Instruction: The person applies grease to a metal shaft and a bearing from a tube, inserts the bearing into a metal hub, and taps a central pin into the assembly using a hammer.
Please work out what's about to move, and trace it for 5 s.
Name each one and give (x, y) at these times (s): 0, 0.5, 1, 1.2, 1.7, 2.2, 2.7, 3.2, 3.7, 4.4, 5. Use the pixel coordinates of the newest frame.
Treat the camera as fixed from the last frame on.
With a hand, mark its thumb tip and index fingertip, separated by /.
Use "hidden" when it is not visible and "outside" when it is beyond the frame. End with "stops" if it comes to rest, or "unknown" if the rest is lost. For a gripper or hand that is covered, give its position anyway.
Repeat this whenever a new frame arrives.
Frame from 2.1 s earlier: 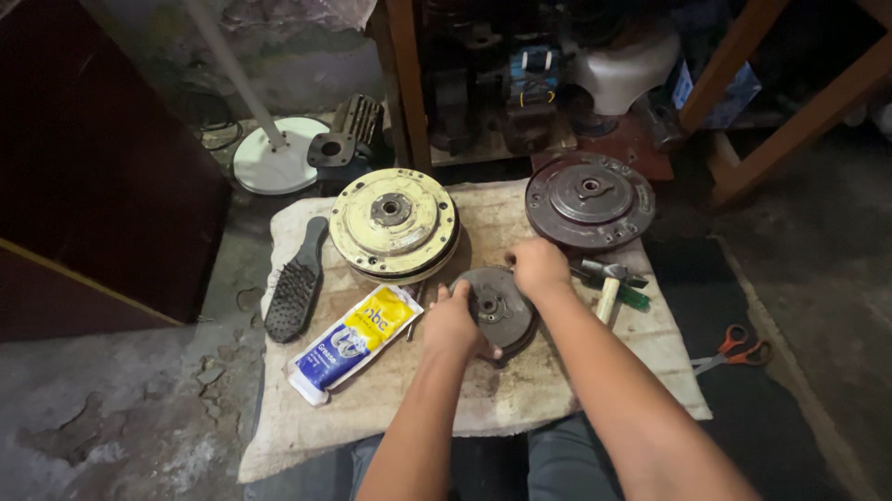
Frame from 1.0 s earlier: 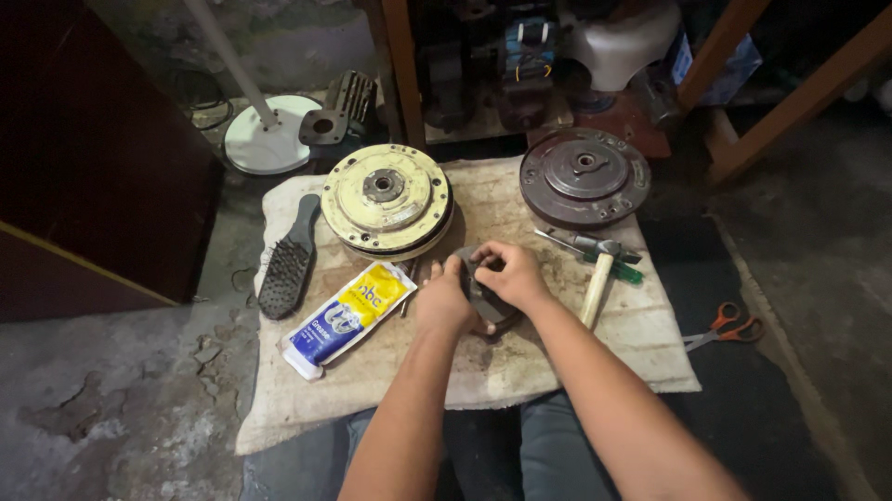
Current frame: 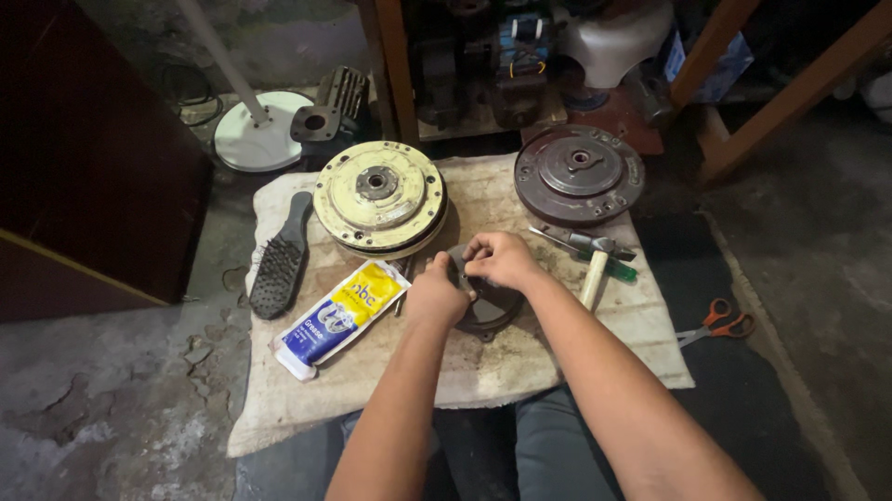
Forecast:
left hand: (476, 297)/(447, 260) (473, 296)/(448, 257) (476, 296)/(450, 260) (476, 297)/(450, 259) (474, 294)/(450, 259) (473, 290)/(451, 260) (467, 289)/(450, 260) (471, 291)/(448, 259) (464, 287)/(448, 260) (472, 292)/(449, 262) (463, 283)/(448, 260)

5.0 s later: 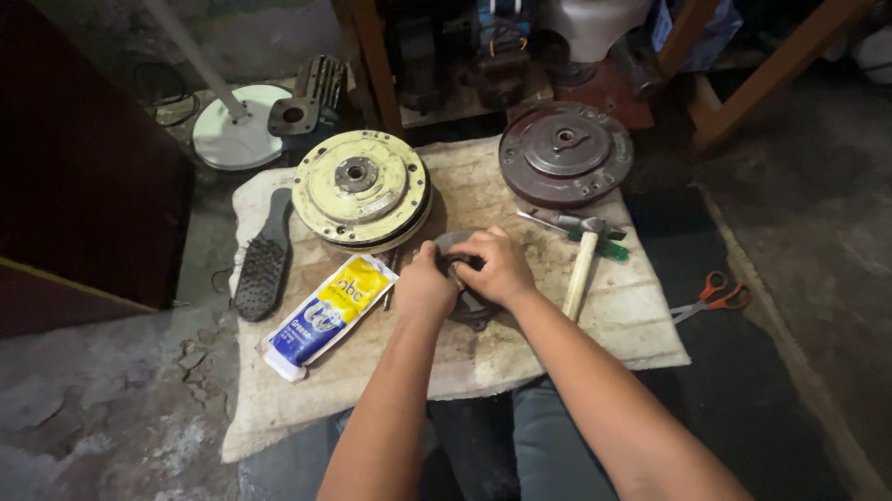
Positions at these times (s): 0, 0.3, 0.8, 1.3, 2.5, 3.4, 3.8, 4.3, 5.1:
right hand: (458, 266)/(456, 254) (460, 267)/(457, 256) (450, 269)/(459, 257) (459, 270)/(455, 257) (457, 271)/(456, 256) (455, 273)/(455, 258) (454, 272)/(454, 257) (504, 237)/(512, 220) (519, 236)/(529, 229)

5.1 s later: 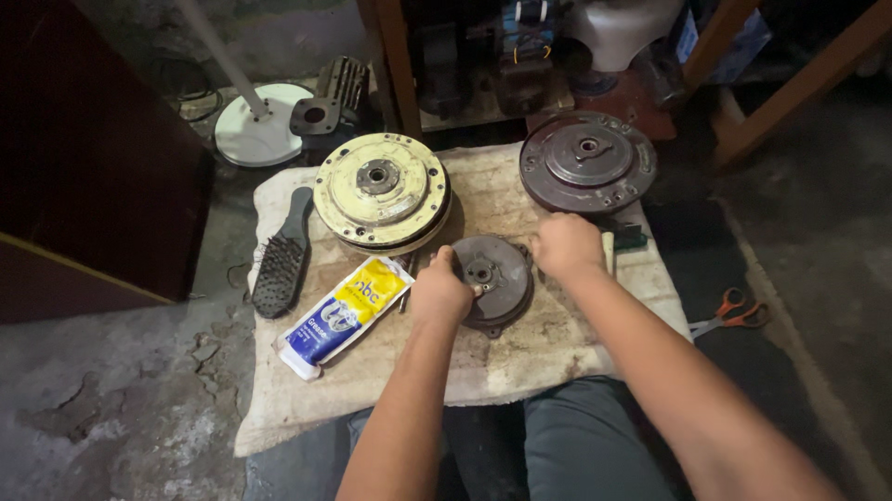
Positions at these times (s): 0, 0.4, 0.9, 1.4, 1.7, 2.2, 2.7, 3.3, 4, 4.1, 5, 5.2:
right hand: (540, 244)/(551, 238) (536, 248)/(549, 242) (552, 252)/(558, 241) (519, 252)/(511, 243) (507, 272)/(504, 260) (497, 285)/(488, 274) (498, 289)/(489, 281) (488, 291)/(490, 278) stops

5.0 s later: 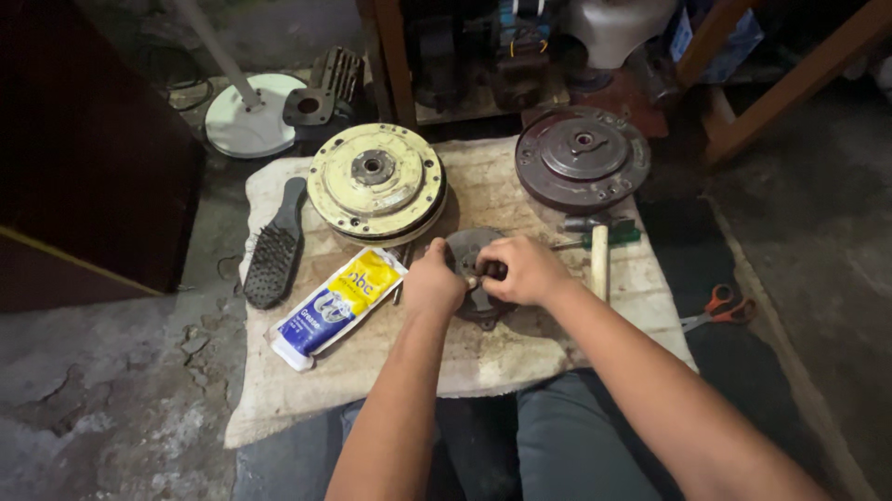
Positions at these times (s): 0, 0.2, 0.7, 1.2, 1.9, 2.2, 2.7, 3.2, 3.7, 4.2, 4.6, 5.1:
right hand: (486, 283)/(481, 267) (486, 283)/(485, 267) (483, 287)/(476, 264) (473, 290)/(477, 275) (485, 294)/(492, 276) (491, 287)/(492, 270) (483, 284)/(481, 269) (481, 287)/(488, 271) (477, 284)/(484, 273) (473, 278)/(487, 279) (498, 240)/(513, 257) (563, 256)/(561, 241)

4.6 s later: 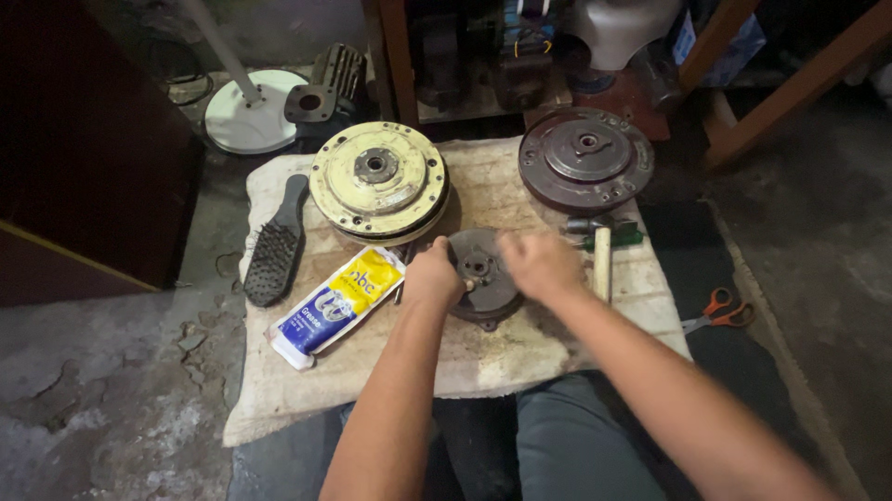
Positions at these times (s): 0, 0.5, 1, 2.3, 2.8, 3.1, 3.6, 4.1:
green-handled screwdriver: (620, 239) (629, 240) (574, 225) (561, 220) (536, 209) (546, 204) stops
left hand: (470, 288)/(445, 249) (463, 287)/(446, 251) (461, 287)/(444, 251) (465, 289)/(442, 253) (469, 290)/(442, 255) (467, 289)/(443, 241) (470, 293)/(451, 236) (488, 311)/(456, 239)
right hand: (501, 240)/(516, 257) (566, 257)/(564, 241) (575, 192)/(574, 183) (543, 236)/(539, 205) (518, 224)/(529, 204) (527, 216)/(538, 198) (532, 219)/(541, 201) (534, 213)/(545, 193)

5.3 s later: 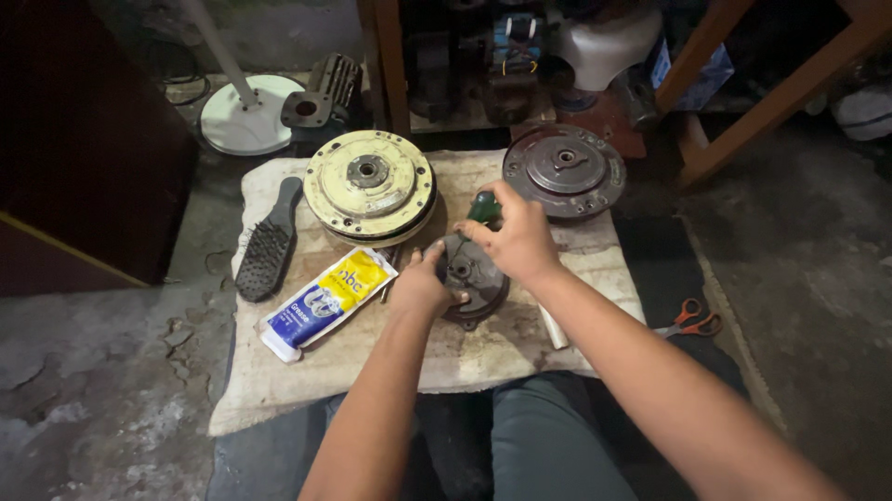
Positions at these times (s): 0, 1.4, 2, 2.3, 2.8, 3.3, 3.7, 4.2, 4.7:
green-handled screwdriver: (482, 210) (483, 215) (487, 215) (481, 217) (444, 214) (451, 207) (446, 208) (458, 214) (455, 220)
left hand: (467, 305)/(439, 239) (466, 305)/(438, 239) (466, 304)/(439, 238) (466, 305)/(439, 239) (464, 304)/(438, 238) (454, 275)/(435, 234) (455, 240)/(441, 212) (459, 253)/(451, 238) (455, 252)/(450, 238)
right hand: (457, 225)/(478, 200) (453, 225)/(482, 207) (456, 222)/(483, 209) (453, 228)/(478, 207) (436, 222)/(448, 194) (443, 221)/(446, 191) (434, 223)/(444, 191) (453, 216)/(449, 189) (451, 222)/(447, 197)

